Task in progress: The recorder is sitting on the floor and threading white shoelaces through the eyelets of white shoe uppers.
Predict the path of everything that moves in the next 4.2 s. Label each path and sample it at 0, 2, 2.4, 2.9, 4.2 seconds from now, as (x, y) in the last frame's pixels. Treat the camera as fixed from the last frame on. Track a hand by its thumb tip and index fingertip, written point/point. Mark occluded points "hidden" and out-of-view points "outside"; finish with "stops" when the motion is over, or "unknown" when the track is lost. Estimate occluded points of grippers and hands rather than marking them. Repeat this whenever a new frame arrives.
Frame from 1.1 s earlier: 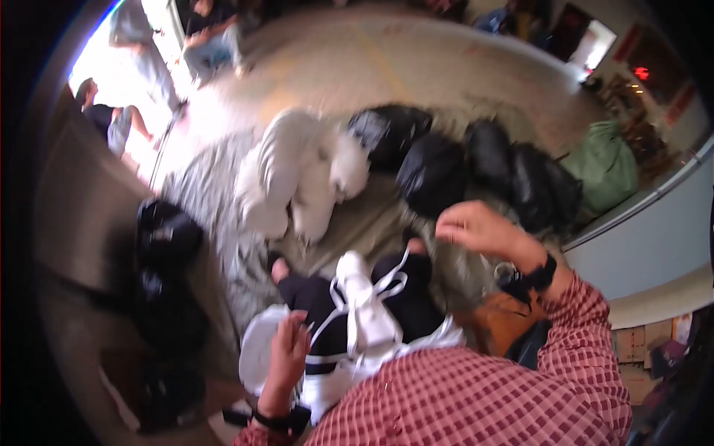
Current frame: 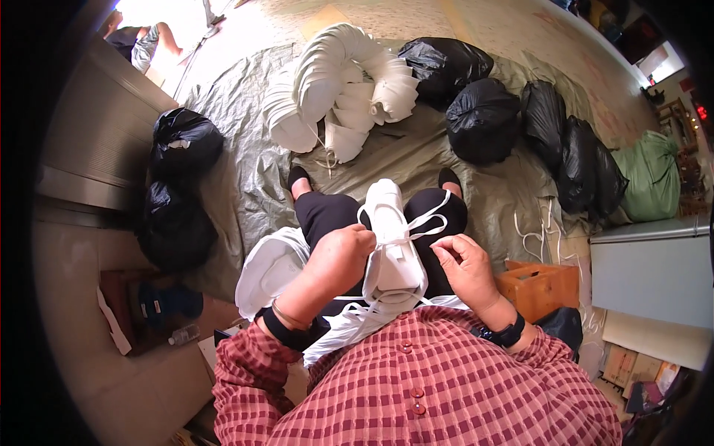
white shoe upper: (390, 243) (387, 222) (391, 242) stops
white shoelace: (411, 234) (406, 218) (406, 235) (380, 236) (431, 234)
left hand: (369, 249)/(369, 250) (372, 267)/(375, 253) (382, 257)/(384, 252) (363, 252)/(365, 250) (292, 253)/(299, 253)
right hand: (438, 249)/(438, 246) (401, 249)/(416, 224) (410, 261)/(418, 248) (395, 210)/(400, 211) (639, 158)/(638, 149)

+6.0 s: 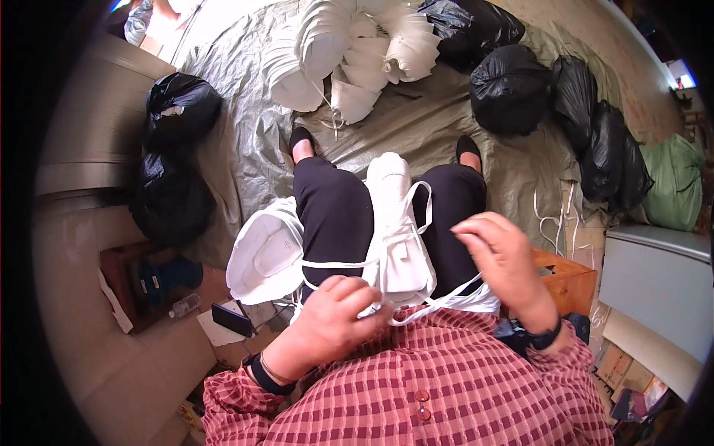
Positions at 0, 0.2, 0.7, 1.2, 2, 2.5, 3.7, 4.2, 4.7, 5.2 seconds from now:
white shoe upper: (396, 229) (392, 226) (391, 226) (396, 223) (396, 224) (403, 223) (399, 234) (400, 218) (398, 208) (395, 226)
white shoelace: (399, 240) (392, 243) (393, 243) (405, 229) (404, 230) (414, 220) (429, 202) (451, 245) (467, 232) (361, 240)
left hand: (373, 319)/(392, 305) (379, 302)/(397, 280) (384, 265)/(388, 249) (381, 264)/(395, 235) (379, 252)/(382, 243) (376, 236)/(381, 230) outside (397, 253)/(413, 240) (413, 259)/(426, 245) (230, 259)/(224, 251)
right hand: (471, 240)/(467, 232) (415, 235)/(414, 222) (406, 229)/(404, 218) (428, 219)/(414, 200) (425, 222)/(415, 197) (425, 244)/(424, 226) (491, 181)/(482, 187) (625, 255)/(623, 255) (637, 200)/(630, 191) (510, 261)/(504, 261)

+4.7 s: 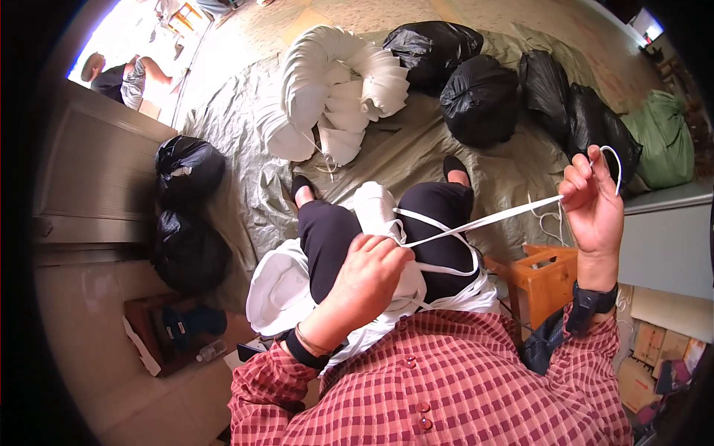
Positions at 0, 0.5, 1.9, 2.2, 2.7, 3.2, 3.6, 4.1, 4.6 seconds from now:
white shoe upper: (384, 229) (386, 246) (386, 246) (385, 240) (385, 246) stops
white shoelace: (441, 235) (358, 263) (405, 247) (392, 245) (392, 247) (383, 247) (395, 238) (410, 251) (406, 243)
left hand: (401, 269)/(409, 254) (248, 293)/(242, 287) (318, 280)/(310, 256) (384, 280)/(382, 249) (362, 285)/(360, 279) (333, 231)/(354, 231) (362, 212)/(360, 191) (378, 274)/(377, 271) (288, 263)/(298, 266)
right hand: (600, 161)/(590, 154) (500, 258)/(496, 259) (501, 228)/(510, 217) (402, 246)/(401, 233) (431, 254)/(426, 259) (403, 252)/(394, 253) (420, 178)/(388, 177) (527, 164)/(492, 137) (587, 166)/(578, 145)

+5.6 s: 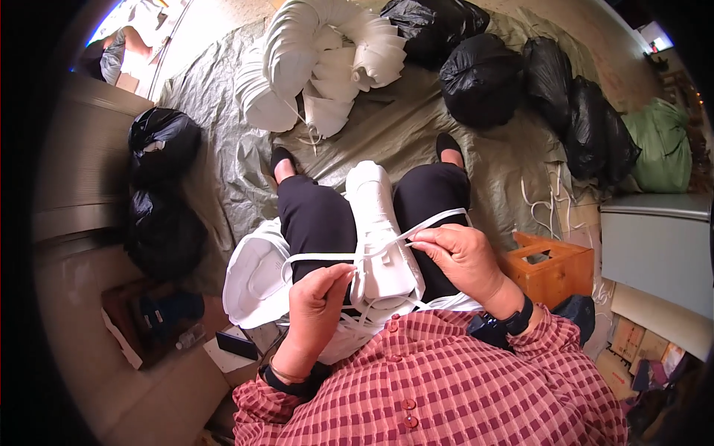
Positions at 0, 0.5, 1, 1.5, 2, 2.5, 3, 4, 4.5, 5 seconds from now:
white shoe upper: (379, 236) (378, 236) (378, 235) (377, 237) (379, 251) (376, 240) (378, 238) (386, 245) (379, 246) (372, 243)
white shoelace: (388, 245) (384, 245) (393, 238) (387, 239) (393, 242) (393, 212) (397, 212) (408, 222) (390, 213) (378, 226)
left hand: (346, 275)/(351, 271) (350, 258)/(351, 257) (366, 258)/(356, 253) (355, 257)/(352, 251) (368, 256)/(372, 250) (361, 272)/(370, 256) (368, 265)/(373, 255) (388, 250)/(390, 233) (361, 116)/(359, 125) (302, 68)/(298, 65)
right hand: (419, 246)/(417, 238) (413, 242)/(409, 236) (406, 265)/(414, 233) (417, 256)/(406, 236) (456, 324)/(454, 331) (399, 253)/(394, 241) (404, 258)/(400, 240) (442, 250)/(431, 233) (417, 255)/(416, 248) (398, 255)/(392, 249)

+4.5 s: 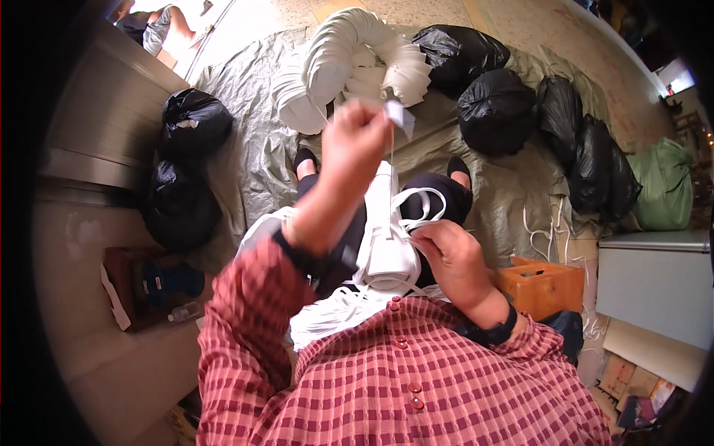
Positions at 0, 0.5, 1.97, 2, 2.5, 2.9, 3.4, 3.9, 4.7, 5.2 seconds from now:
white shoelace: (402, 201) (391, 206) (392, 235) (392, 235) (396, 236) (389, 231) (392, 236) (403, 235) (388, 223) (395, 238)
left hand: (389, 119)/(387, 126) (353, 72)/(349, 69) (237, 287)/(235, 283) (255, 274)/(252, 267) (378, 235)/(372, 242) (368, 245)/(365, 234) (383, 244)/(370, 252) (349, 265)/(351, 259) (370, 229)/(363, 224) (366, 250)/(359, 263)
right hand: (420, 242)/(420, 234) (403, 241)/(399, 234) (457, 219)/(456, 206) (456, 217)/(455, 205) (450, 207)/(449, 196) (419, 232)/(416, 229) (405, 235)/(407, 235) (455, 181)/(452, 173) (390, 228)/(409, 224) (419, 242)/(408, 243)

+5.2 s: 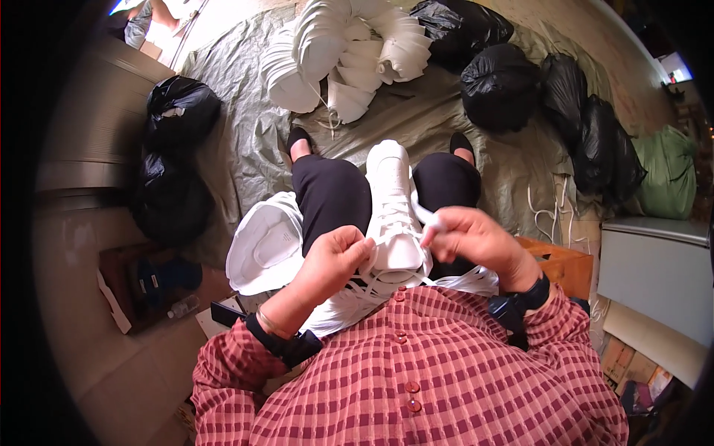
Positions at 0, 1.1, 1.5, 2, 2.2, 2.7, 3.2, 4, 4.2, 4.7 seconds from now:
white shoelace: (402, 226) (401, 228) (395, 228) (395, 226) (395, 226) (387, 231) (403, 221) stops
left hand: (371, 240)/(363, 253) (275, 217)/(283, 216) (184, 235)/(195, 221) (347, 224)/(371, 226) (345, 222)/(369, 224) (341, 232)/(366, 240) (235, 211)/(248, 213) (362, 245)/(364, 236) (361, 243)/(365, 229) (360, 246)/(362, 241)
right hand: (430, 231)/(417, 233) (548, 193)/(540, 201) (523, 291)/(526, 288) (459, 202)/(445, 205) (434, 204)/(424, 209) (422, 173)/(402, 172) (553, 165)/(546, 155) (436, 235)/(435, 221) (431, 232)/(430, 222) (425, 243)/(420, 229)

